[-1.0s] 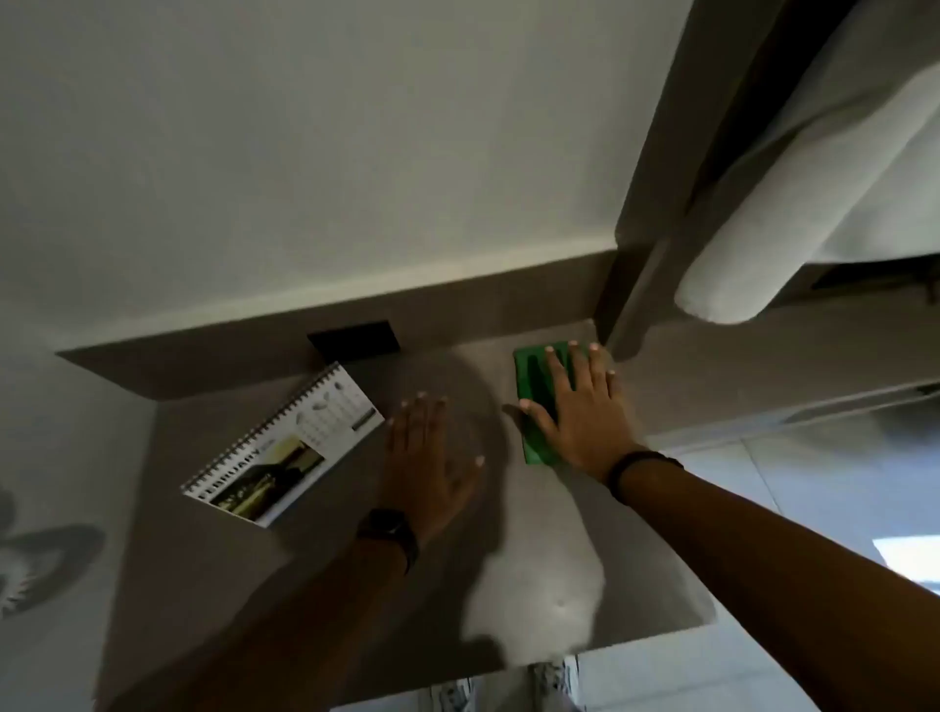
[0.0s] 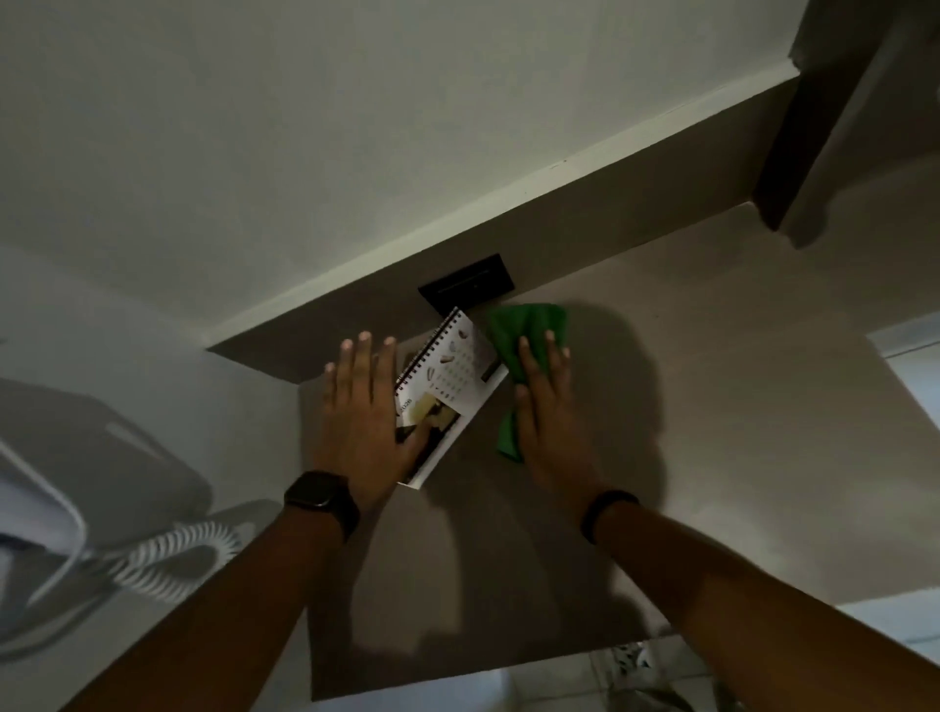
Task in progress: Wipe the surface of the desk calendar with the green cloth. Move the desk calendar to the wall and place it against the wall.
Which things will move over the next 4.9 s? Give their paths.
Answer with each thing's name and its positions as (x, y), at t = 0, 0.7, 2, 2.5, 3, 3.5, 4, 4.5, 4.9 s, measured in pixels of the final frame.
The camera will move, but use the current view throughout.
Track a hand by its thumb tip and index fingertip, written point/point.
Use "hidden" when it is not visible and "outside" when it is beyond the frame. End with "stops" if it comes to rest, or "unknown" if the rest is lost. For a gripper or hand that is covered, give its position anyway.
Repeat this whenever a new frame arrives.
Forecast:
green cloth: (529, 367) (487, 350) (476, 396) (499, 373) (464, 393) (469, 390) (483, 364) (570, 361) (740, 282)
spiral-bound desk calendar: (433, 396) (424, 396) (442, 398) (442, 395) (446, 397) (445, 394) (440, 389) (451, 382) (451, 382)
left hand: (431, 411)/(381, 341) (425, 428)/(395, 351) (424, 427)/(398, 346) (424, 427)/(396, 347) (422, 427)/(396, 347) (419, 427)/(395, 346) (413, 425)/(389, 343) (467, 400)/(413, 318) (667, 354)/(612, 306)
right hand: (521, 387)/(528, 341) (448, 380)/(480, 322) (465, 444)/(449, 380) (471, 413)/(471, 350) (458, 446)/(436, 381) (469, 442)/(444, 382) (459, 417)/(456, 347) (558, 394)/(558, 335) (717, 316)/(712, 268)

